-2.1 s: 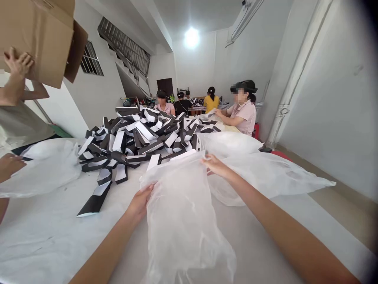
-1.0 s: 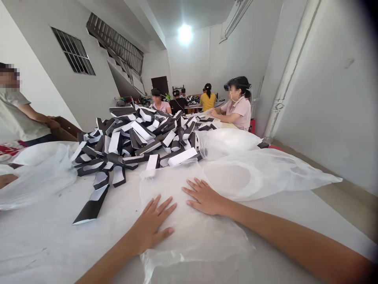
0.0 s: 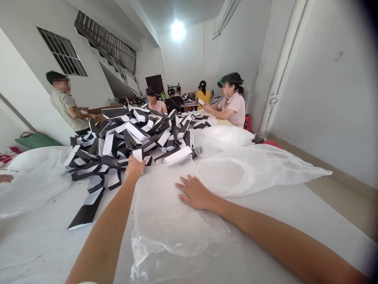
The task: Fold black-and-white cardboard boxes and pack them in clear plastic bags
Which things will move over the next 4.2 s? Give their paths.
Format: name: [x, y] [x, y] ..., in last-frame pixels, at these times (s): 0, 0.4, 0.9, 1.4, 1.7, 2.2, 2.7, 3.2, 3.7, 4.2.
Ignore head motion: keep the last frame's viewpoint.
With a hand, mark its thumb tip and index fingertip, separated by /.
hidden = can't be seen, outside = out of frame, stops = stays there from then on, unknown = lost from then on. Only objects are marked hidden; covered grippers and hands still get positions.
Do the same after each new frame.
clear plastic bag: [172, 220] [171, 218] [166, 229] [166, 229] [166, 229] [166, 229] [166, 229] [166, 229] [166, 229] [166, 225]
black-and-white cardboard box: [137, 157] [138, 157] [149, 183] [149, 182] [156, 184] [143, 181] [151, 183] [151, 183] [148, 185] [155, 154]
black-and-white cardboard box: [178, 156] [178, 156] [168, 161] [167, 157] [163, 164] [152, 167] [165, 174] [159, 169] [156, 174] [161, 147]
left hand: [145, 160]/[133, 156] [141, 159]/[139, 153] [147, 180]/[157, 179] [147, 179]/[157, 176] [151, 181]/[164, 176] [150, 181]/[154, 175] [160, 188]/[160, 180] [158, 186]/[161, 180] [153, 184]/[157, 179] [171, 204]/[172, 190]

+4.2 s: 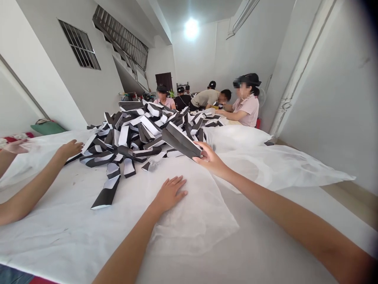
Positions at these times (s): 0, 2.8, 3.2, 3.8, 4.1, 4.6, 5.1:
black-and-white cardboard box: [179, 144] [184, 168] stops
black-and-white cardboard box: [183, 138] [185, 163] stops
black-and-white cardboard box: hidden [199, 154] [199, 154] [199, 154] [191, 148] [178, 148] [164, 169]
left hand: [187, 193]/[187, 181] [189, 189]/[182, 175] [187, 192]/[185, 179] [183, 191]/[185, 179] [180, 186]/[183, 178] [160, 166]/[173, 164] [157, 169]/[167, 168]
right hand: [194, 159]/[192, 143] [197, 182]/[194, 169] [202, 205]/[191, 191] [211, 235]/[194, 230] [197, 152]/[191, 147] [186, 163]/[181, 164] [189, 150]/[182, 147]

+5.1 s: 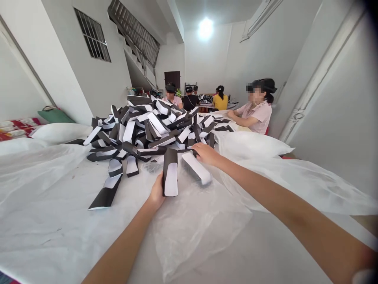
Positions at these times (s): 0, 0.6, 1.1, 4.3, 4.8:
black-and-white cardboard box: [171, 172] [173, 170] [171, 172] [200, 172] [200, 172]
black-and-white cardboard box: [185, 151] [186, 155] [186, 154] [202, 168] [202, 168]
left hand: [163, 172]/[173, 172] [165, 170]/[175, 168] [164, 169]/[173, 168] [198, 196]/[207, 192] [200, 200]/[207, 206]

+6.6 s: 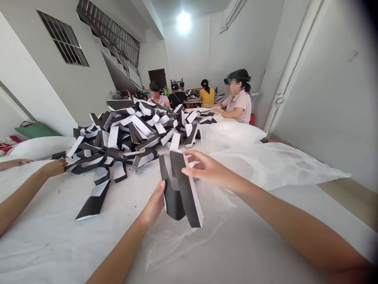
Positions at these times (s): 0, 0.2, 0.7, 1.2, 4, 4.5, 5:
clear plastic bag: [186, 211] [186, 211] [186, 211] [186, 211] [186, 197] stops
black-and-white cardboard box: [171, 189] [174, 193] [175, 195] [167, 208] [189, 163] stops
black-and-white cardboard box: [187, 188] [188, 189] [191, 192] [165, 200] [190, 160] stops
left hand: [164, 179]/[176, 173] [168, 183]/[176, 171] [169, 182]/[182, 179] [168, 185]/[174, 199] [141, 157]/[136, 160] unknown
right hand: [184, 167]/[182, 154] [180, 176]/[180, 158] [181, 172]/[185, 162] [192, 195]/[173, 178] [198, 222]/[190, 219] [199, 221]/[193, 221] [199, 223]/[189, 219]

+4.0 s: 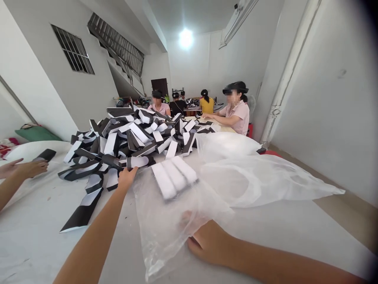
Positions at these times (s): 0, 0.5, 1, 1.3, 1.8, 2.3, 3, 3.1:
clear plastic bag: [177, 209] [179, 211] [178, 210] [179, 222] stops
black-and-white cardboard box: hidden hidden hidden [138, 177] [171, 182] [171, 196] [166, 200] [164, 200]
black-and-white cardboard box: [139, 162] [137, 163] [133, 164] [131, 165] [180, 154] [166, 180] [167, 185] [166, 185]
right hand: [189, 238]/[180, 234] [189, 237]/[183, 236] [189, 239]/[180, 234] [183, 273]/[174, 267] [189, 173]/[191, 156] [178, 191]/[172, 179] [180, 202]/[170, 188] [178, 205]/[168, 187]

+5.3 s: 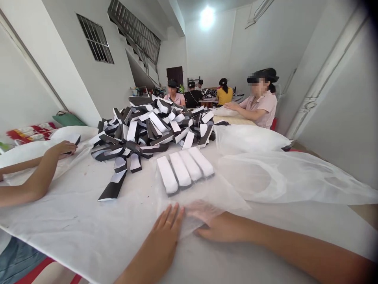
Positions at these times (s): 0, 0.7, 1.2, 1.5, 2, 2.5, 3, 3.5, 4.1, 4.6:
clear plastic bag: [195, 193] [193, 194] [193, 196] [192, 194] [191, 200] [191, 199] [189, 192] [185, 186] [186, 187] [182, 189]
left hand: [168, 237]/[185, 210] [138, 249]/[171, 226] [187, 209]/[193, 190] [179, 233]/[181, 197] [146, 231]/[152, 208] [140, 232]/[152, 224] [141, 220]/[157, 212] [152, 210]/[153, 211] [149, 197]/[149, 201] [148, 214]/[162, 206]
right hand: [193, 229]/[181, 214] [215, 213]/[202, 198] [196, 219]/[188, 190] [214, 237]/[199, 195] [242, 239]/[223, 203] [247, 225]/[227, 211] [234, 217]/[216, 210] [221, 200]/[219, 200] [218, 189]/[222, 199] [222, 196]/[215, 183]

